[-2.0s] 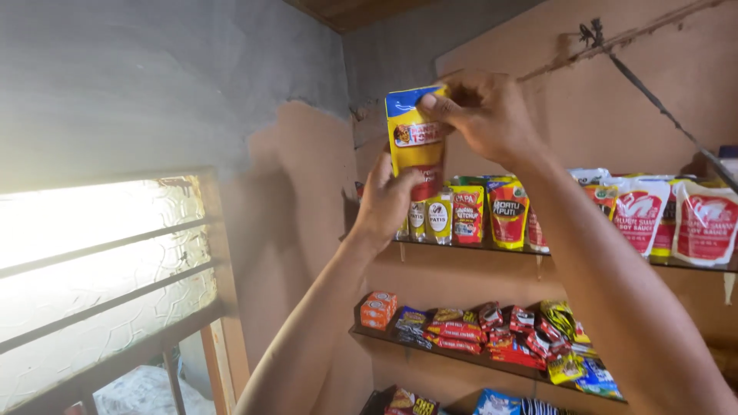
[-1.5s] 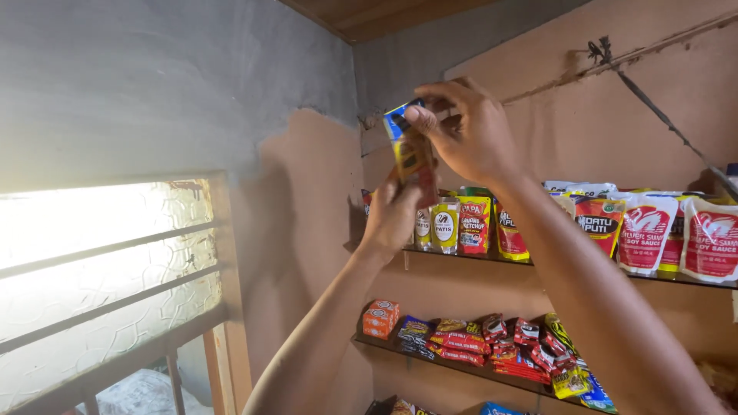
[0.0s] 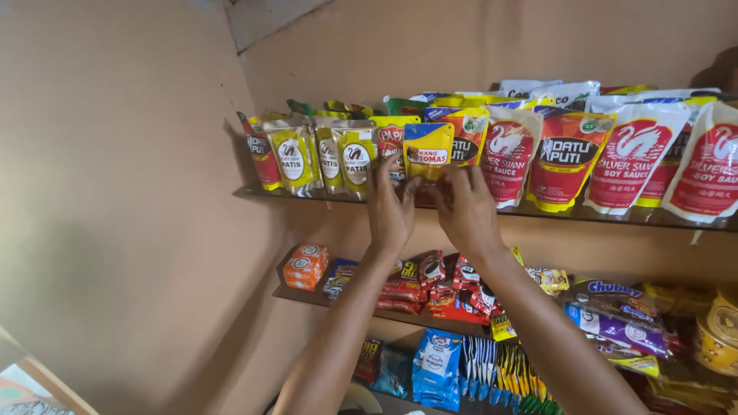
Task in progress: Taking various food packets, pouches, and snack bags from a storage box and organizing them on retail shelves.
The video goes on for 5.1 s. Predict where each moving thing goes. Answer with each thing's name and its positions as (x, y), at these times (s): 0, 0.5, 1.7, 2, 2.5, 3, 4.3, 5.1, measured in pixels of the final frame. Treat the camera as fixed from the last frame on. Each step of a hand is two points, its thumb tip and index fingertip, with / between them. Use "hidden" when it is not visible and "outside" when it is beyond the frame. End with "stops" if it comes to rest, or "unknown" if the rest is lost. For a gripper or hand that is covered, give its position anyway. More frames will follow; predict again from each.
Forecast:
yellow Mang Tomas sauce pouch: (428, 159) (429, 141) hidden hidden hidden hidden hidden hidden
left hand: (417, 176)/(398, 153) (411, 179)/(410, 155) (382, 393)/(379, 386) outside outside outside outside outside
right hand: (432, 188)/(445, 166) (432, 186)/(429, 171) (425, 400)/(422, 382) outside outside outside outside outside

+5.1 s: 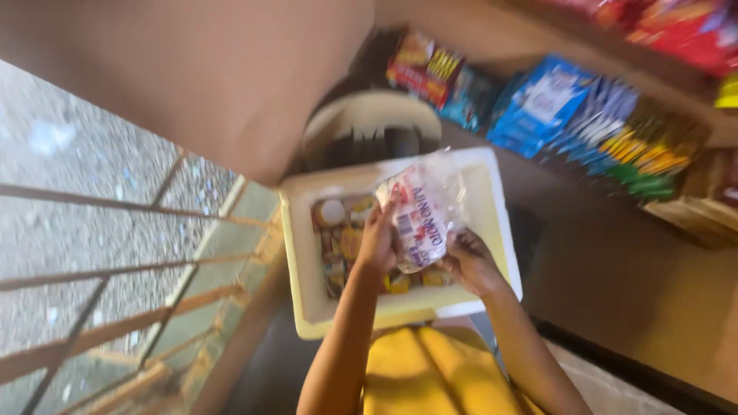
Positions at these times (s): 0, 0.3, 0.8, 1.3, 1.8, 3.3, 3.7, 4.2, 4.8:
wide clear Ajinomoto bag: (420, 213) (627, 80) hidden hidden hidden outside hidden hidden hidden
left hand: (389, 200)/(408, 200) (480, 36)/(463, 5) unknown
right hand: (451, 235)/(444, 231) (575, 157)/(539, 107) unknown

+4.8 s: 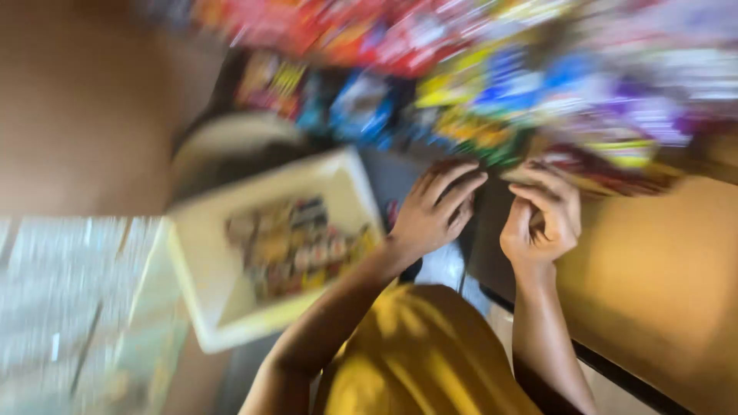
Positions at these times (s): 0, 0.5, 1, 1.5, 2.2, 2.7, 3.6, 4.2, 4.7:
long blue-and-white Ajinomoto sachet pack: (323, 251) (323, 251) (327, 257) (312, 251) (123, 223) hidden hidden hidden (217, 221)
left hand: (468, 195)/(481, 175) (314, 281)/(308, 269) (317, 268)/(312, 263) (304, 260)/(295, 258) (42, 228)/(45, 197) unknown
right hand: (526, 186)/(518, 181) (336, 248)/(332, 242) (339, 256)/(344, 244) (327, 252)/(334, 252) (177, 263)/(163, 227) unknown

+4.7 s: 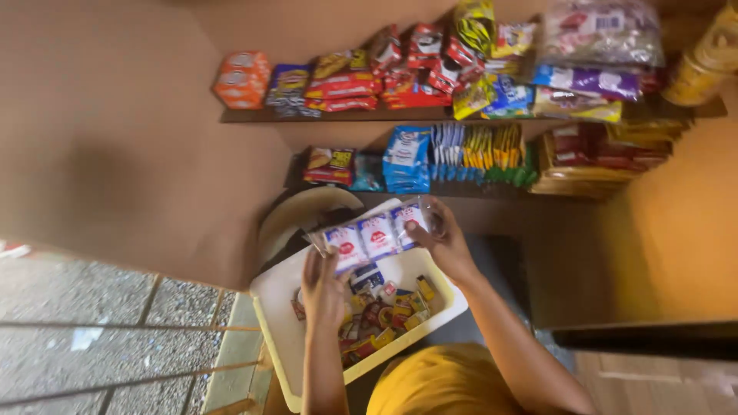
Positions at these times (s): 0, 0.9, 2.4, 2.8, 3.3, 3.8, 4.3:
long blue-and-white Ajinomoto sachet pack: (377, 234) outside hidden hidden hidden hidden hidden
blue sunflower seeds packet: (288, 90) (288, 90) (288, 90) (288, 90) (325, 80) (317, 78) (304, 72)
Xtra Big instant noodle packet: (343, 75) (343, 75) (343, 75) (343, 75) (355, 59) (349, 66) (345, 60)
left hand: (332, 251)/(326, 237) (558, 24)/outside (365, 273)/(364, 263) (315, 151)/(304, 139) (334, 83)/(311, 76) (349, 77)/(349, 78) (338, 74)/(324, 70)
right hand: (414, 231)/(430, 200) (674, 20)/outside (355, 234)/(352, 229) (362, 130)/(352, 92) (351, 99)/(338, 62) (356, 88)/(338, 69) (375, 74)/(375, 57)

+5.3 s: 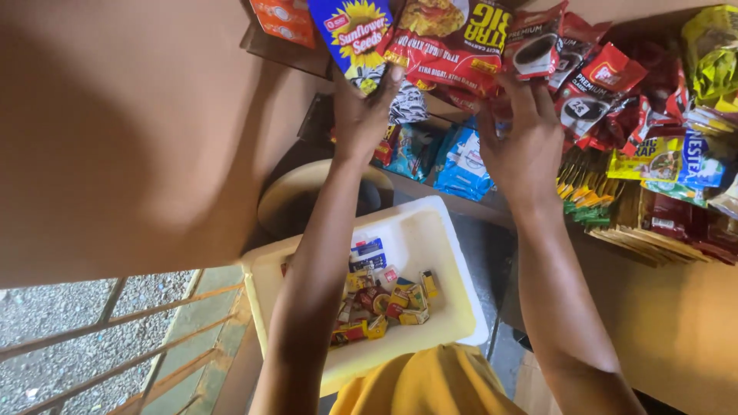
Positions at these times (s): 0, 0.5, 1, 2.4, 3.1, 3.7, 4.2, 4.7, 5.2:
blue sunflower seeds packet: (362, 48) (371, 255) (368, 308) (367, 304) (367, 304) (367, 304) (367, 304) (367, 304) hidden
bunch of red coffee sachets: (588, 81) hidden hidden (587, 81) (597, 56) (509, 173) (389, 293) (379, 313) (393, 318)
Xtra Big instant noodle packet: (450, 40) hidden hidden (598, 54) stops
left hand: (400, 67)/(364, 38) (384, 271)/(370, 253) (360, 318)/(336, 308) (552, 140)/(595, 59) (542, 98)/(607, 27) (483, 182)/(449, 155) (380, 301)/(369, 292) (367, 327)/(347, 312) (391, 293)/(385, 276)
right hand: (488, 102)/(506, 76) (393, 257)/(395, 239) (386, 323)/(394, 300) (612, 159)/(701, 106) (641, 145)/(684, 103) (581, 231)/(612, 204) (427, 307)/(427, 295) (394, 340)/(394, 327) (492, 274)/(490, 259)

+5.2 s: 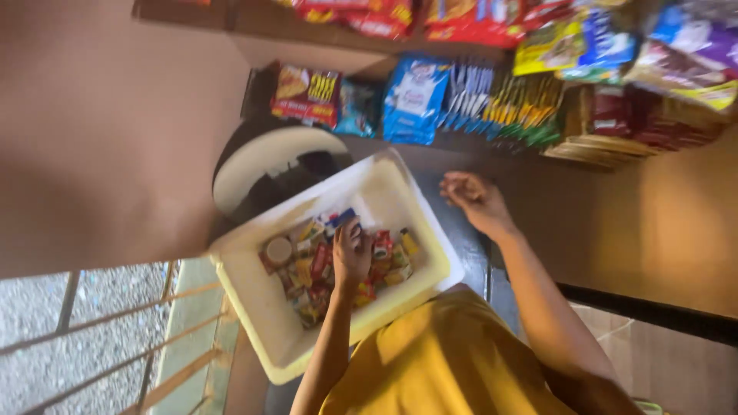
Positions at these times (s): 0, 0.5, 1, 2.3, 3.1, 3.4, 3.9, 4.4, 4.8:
strip of yellow Magic Sarap sachets: (551, 46) outside (512, 17) (383, 175) (405, 276) stops
red Crispy Fry packets: (473, 21) (473, 21) (473, 21) (473, 21) (473, 21) (473, 21) outside outside outside
left hand: (366, 231)/(356, 217) outside outside (374, 189)/(350, 168) (372, 271)/(349, 256) (389, 199)/(370, 179) outside outside outside
right hand: (451, 190)/(448, 177) (551, 52)/(606, 6) (560, 18)/outside (417, 147)/(414, 125) (398, 245)/(395, 232) (452, 158)/(444, 145) (567, 11)/outside (598, 8)/outside (598, 15)/outside

